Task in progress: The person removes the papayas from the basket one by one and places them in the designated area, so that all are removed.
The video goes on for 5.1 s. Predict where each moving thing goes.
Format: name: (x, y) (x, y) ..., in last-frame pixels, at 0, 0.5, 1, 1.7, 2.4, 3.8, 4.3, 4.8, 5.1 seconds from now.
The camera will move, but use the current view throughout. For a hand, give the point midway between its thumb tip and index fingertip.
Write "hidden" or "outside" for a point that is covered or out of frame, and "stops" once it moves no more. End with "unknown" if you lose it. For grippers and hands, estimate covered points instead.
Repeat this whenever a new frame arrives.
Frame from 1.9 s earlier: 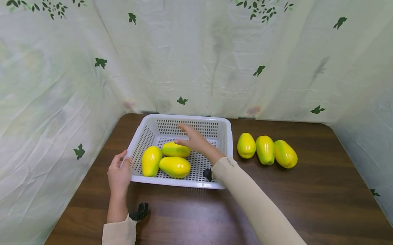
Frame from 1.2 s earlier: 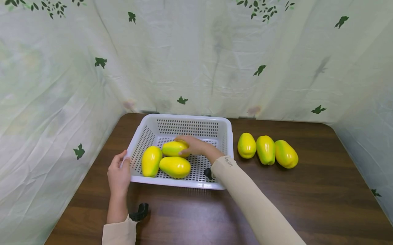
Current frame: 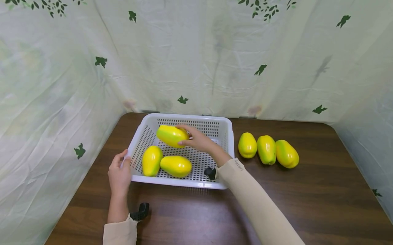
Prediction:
yellow-green papaya: (173, 136) (176, 129) (186, 124) (202, 121) (226, 124) (251, 159) (254, 172) (254, 173) (243, 165)
right hand: (171, 135) (177, 129) (187, 125) (204, 125) (228, 130) (250, 164) (252, 175) stops

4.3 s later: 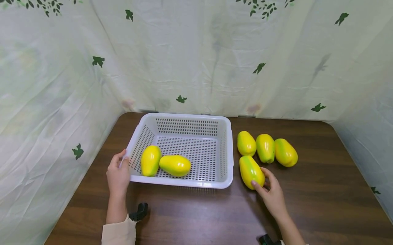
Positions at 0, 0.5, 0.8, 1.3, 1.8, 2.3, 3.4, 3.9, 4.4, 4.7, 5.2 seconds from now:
yellow-green papaya: (252, 172) (252, 173) (241, 164) stops
right hand: (251, 174) (251, 174) (252, 173) (254, 170) (253, 160) (246, 147) (204, 122) (185, 125) (169, 144) (166, 155) (168, 164)

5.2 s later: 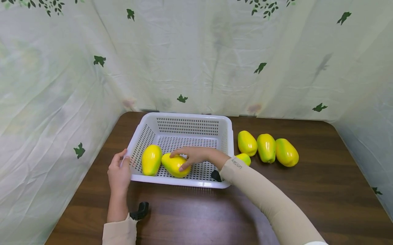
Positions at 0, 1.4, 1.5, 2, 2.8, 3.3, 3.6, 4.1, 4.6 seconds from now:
yellow-green papaya: (176, 165) (174, 155) (173, 153) (173, 144) (179, 131) (188, 130) (197, 129) (222, 135) (245, 149)
right hand: (169, 163) (170, 154) (169, 152) (170, 144) (178, 133) (189, 133) (198, 133) (222, 141) (246, 155)

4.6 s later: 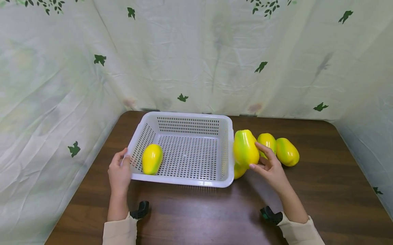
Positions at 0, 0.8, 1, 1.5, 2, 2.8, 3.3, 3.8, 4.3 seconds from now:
yellow-green papaya: (246, 148) (260, 171) (261, 172) (261, 172) (256, 171) stops
right hand: (246, 154) (261, 174) (261, 174) (259, 173) (262, 172) (256, 151) (235, 135) (204, 127) (175, 129)

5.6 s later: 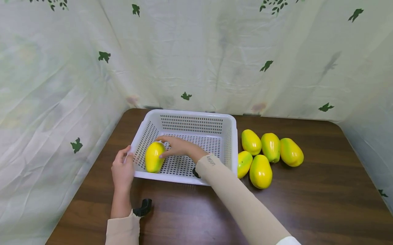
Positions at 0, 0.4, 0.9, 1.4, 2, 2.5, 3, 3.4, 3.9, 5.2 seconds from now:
yellow-green papaya: (155, 157) (155, 157) (160, 160) (164, 158) (166, 151) (170, 146) (179, 142) (188, 139) (194, 134) (254, 145)
right hand: (152, 148) (150, 150) (147, 155) (152, 153) (156, 145) (161, 140) (172, 135) (181, 132) (190, 128) (252, 139)

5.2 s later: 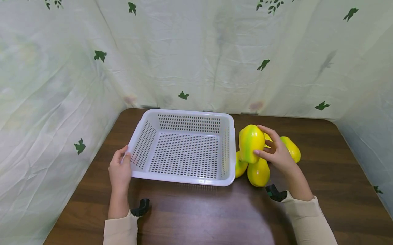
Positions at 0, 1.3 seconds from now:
yellow-green papaya: (252, 144) (281, 175)
right hand: (250, 138) (278, 167)

